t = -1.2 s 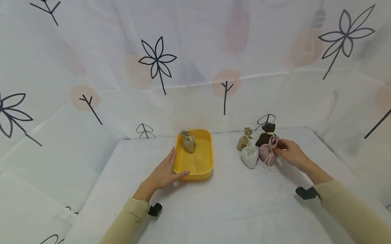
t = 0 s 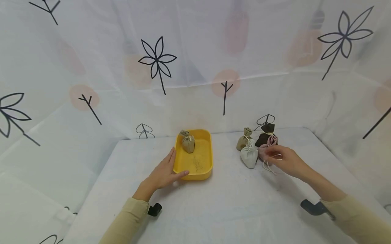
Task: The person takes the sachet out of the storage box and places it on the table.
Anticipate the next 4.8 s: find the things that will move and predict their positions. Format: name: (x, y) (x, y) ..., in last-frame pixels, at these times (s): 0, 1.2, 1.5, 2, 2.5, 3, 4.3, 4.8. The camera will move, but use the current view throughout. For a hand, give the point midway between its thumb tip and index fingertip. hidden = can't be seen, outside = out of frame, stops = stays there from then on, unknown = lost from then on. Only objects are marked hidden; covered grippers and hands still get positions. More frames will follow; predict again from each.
khaki drawstring sachet: (188, 142) (188, 142) (188, 142) (188, 142) (188, 142) (188, 143) (194, 133) (210, 147)
right hand: (270, 155) (222, 142) (213, 137) (202, 134) (196, 135) (192, 138) (198, 126) (214, 140)

